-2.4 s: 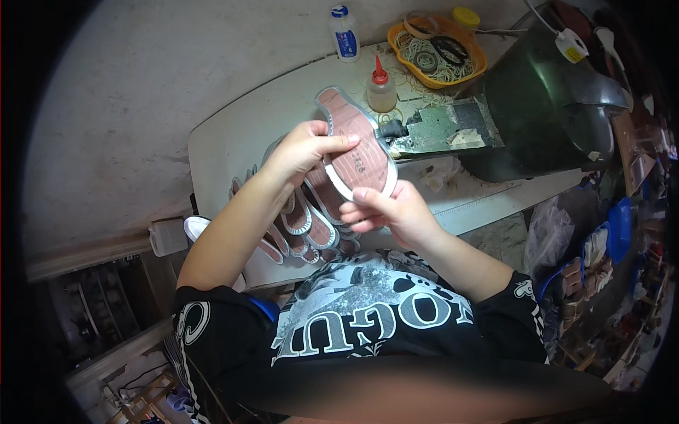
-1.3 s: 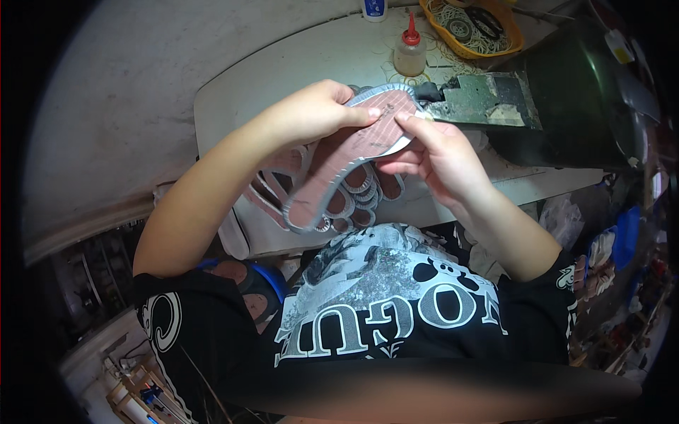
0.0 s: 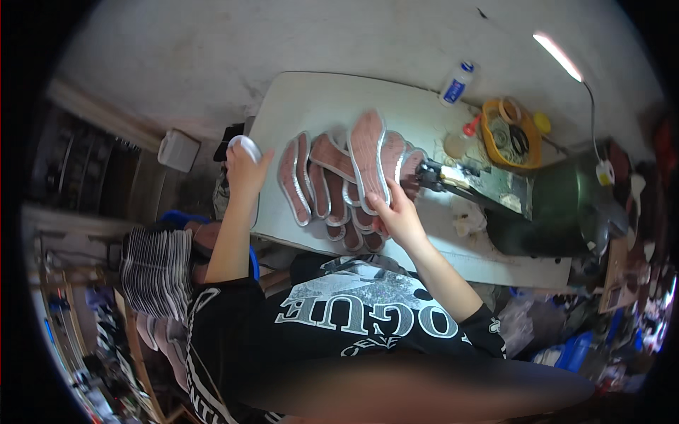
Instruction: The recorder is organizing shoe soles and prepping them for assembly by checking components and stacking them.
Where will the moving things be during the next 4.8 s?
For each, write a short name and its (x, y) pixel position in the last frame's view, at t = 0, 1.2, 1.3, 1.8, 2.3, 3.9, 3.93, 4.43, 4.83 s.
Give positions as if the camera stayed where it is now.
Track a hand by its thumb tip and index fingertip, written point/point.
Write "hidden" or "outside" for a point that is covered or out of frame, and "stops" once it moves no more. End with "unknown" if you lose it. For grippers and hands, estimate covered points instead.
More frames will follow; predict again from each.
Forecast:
pink insole with silver trim: (247, 151) (416, 182) (417, 186) (444, 197) (434, 186) (433, 150) (432, 151) (415, 189) (456, 211)
left hand: (272, 148)/(247, 139) (406, 177)/(392, 150) (411, 158)/(409, 146) (433, 160)/(442, 158) (425, 153)/(426, 147) (434, 165)/(426, 153) (434, 165)/(425, 153) (434, 169)/(418, 176) (447, 168)/(423, 186)
right hand: (376, 196)/(381, 183) (420, 207)/(413, 191) (422, 205)/(416, 189) (461, 197)/(429, 182) (441, 194)/(428, 197) (456, 175)/(426, 180) (455, 175)/(426, 180) (451, 170)/(433, 176) (446, 224)/(432, 227)

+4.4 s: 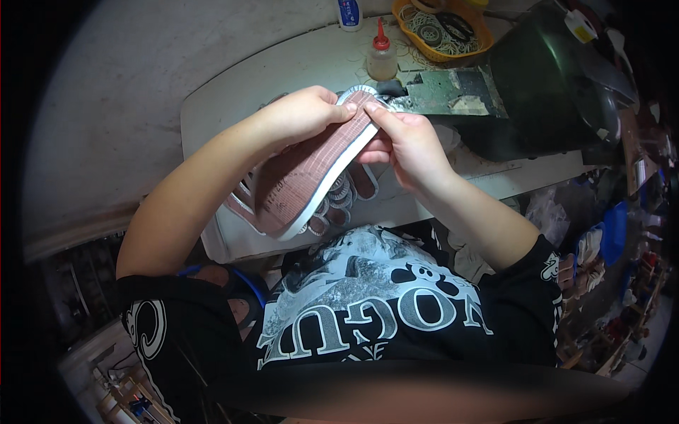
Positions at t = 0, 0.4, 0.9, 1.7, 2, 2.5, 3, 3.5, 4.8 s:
pink insole with silver trim: (316, 165) (382, 164) (360, 122) (346, 109) (338, 111) (341, 157) (365, 146) (281, 141) hidden
pink insole with silver trim: (213, 240) (213, 240) (213, 240) (213, 240) (213, 240) (213, 240) (213, 240) (213, 240) (331, 178)
left hand: (356, 112)/(345, 127) (368, 104)/(350, 139) (346, 70)/(339, 97) (350, 104)/(361, 83) (346, 107)/(336, 90) (355, 116)/(335, 134) (359, 116)/(343, 141) (221, 94)/(246, 109) (306, 124)/(323, 105)
right hand: (374, 105)/(358, 122) (394, 175)/(383, 182) (380, 142)/(367, 147) (366, 126)/(346, 137) (377, 113)/(353, 130) (368, 124)/(357, 131) (381, 171)/(374, 173) (329, 176)/(322, 177) (384, 146)/(325, 143)

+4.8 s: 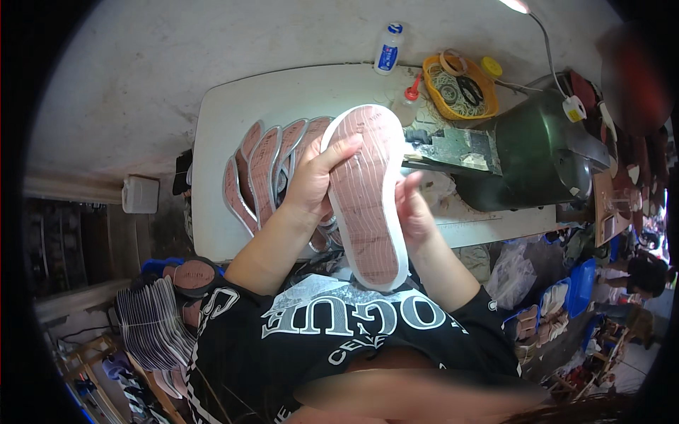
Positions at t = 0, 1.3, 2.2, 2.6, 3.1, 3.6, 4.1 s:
pink insole with silver trim: (366, 196) (392, 156) (369, 142) (348, 150) (355, 196) (396, 173) (385, 149)
left hand: (358, 146)/(368, 135) (384, 102)/(381, 106) (388, 143)/(378, 133) (382, 143)/(368, 139) (385, 147)/(371, 165) (393, 133)/(362, 152) (391, 145)/(382, 143)
right hand: (417, 179)/(359, 167) (402, 196)/(384, 201) (405, 163)/(380, 163) (408, 153)/(383, 157) (406, 150)/(390, 157) (399, 208)/(388, 207) (381, 191)/(366, 194)

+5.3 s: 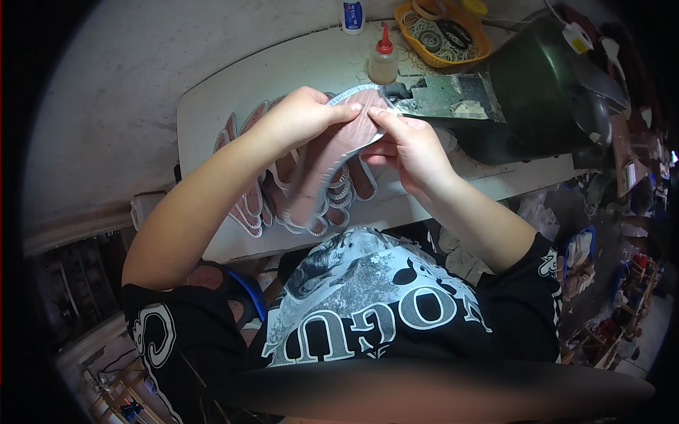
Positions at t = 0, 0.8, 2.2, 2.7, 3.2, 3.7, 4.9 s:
pink insole with silver trim: (332, 157) (365, 131) (266, 139) (215, 174) (219, 162) hidden hidden
stack of silver-edged insoles: (284, 191) (284, 191) (287, 178) (287, 176) (263, 192) (277, 175) (247, 196)
left hand: (359, 110)/(335, 125) (362, 96)/(338, 119) (253, 183)/(222, 184) (250, 187)/(219, 186) (224, 202)/(220, 191) (214, 207)/(211, 210) (232, 192)/(197, 198)
right hand: (377, 113)/(365, 127) (394, 175)/(389, 191) (278, 155)/(281, 135) (230, 185)/(241, 155) (229, 178)/(238, 142) (248, 234)/(234, 193) (245, 218)/(246, 173)

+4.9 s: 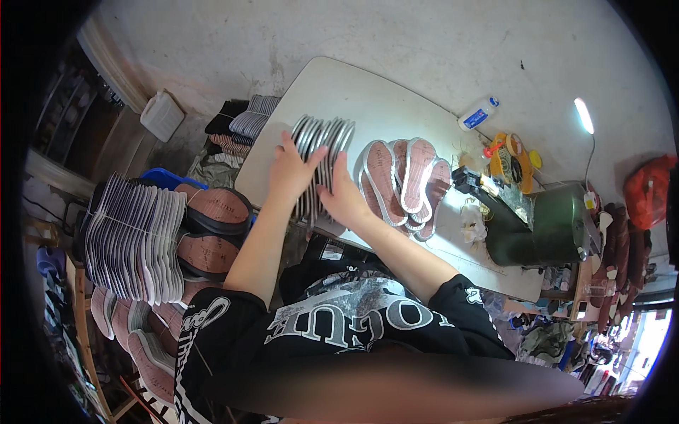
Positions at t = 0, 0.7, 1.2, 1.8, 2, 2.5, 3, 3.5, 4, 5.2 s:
stack of silver-edged insoles: (324, 170) (320, 166) (323, 167) (324, 166) (320, 168) (322, 167) (322, 165) (319, 166) (329, 168) (350, 181)
left hand: (327, 155)/(283, 133) (337, 162)/(304, 119) (341, 162)/(310, 121) (342, 161)/(311, 123) (341, 162)/(311, 123) (345, 158)/(312, 121) (344, 158)/(310, 121) (340, 156)/(307, 120) (343, 156)/(306, 120) (352, 164)/(309, 128)
right hand: (321, 182)/(350, 153) (406, 188)/(429, 177) (378, 185)/(414, 158) (385, 170)/(392, 164) (396, 177)/(417, 155) (349, 175)/(394, 146) (376, 182)/(402, 147) (393, 172)/(425, 143) (353, 205)/(371, 162) (398, 204)/(433, 183)

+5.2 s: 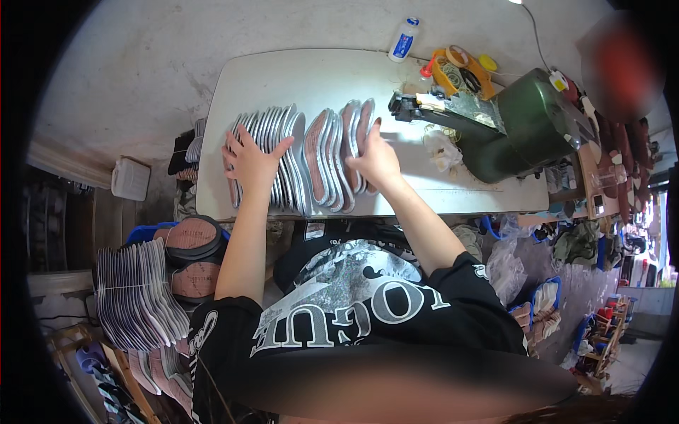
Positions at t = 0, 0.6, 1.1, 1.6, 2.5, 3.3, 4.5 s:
stack of silver-edged insoles: (295, 159) (284, 159) (316, 150) (307, 146) (310, 181) (320, 189) (323, 196)
left hand: (289, 143)/(237, 130) (256, 166)/(236, 152) (278, 189)/(239, 150) (321, 198)/(318, 220) (310, 251)/(313, 245) (275, 196)/(261, 197) (349, 131)/(342, 131)
right hand: (352, 161)/(381, 125) (301, 157)/(312, 139) (323, 181)/(334, 141) (291, 117)/(311, 102) (296, 155)/(314, 141) (297, 163)/(316, 152) (357, 140)/(366, 140)

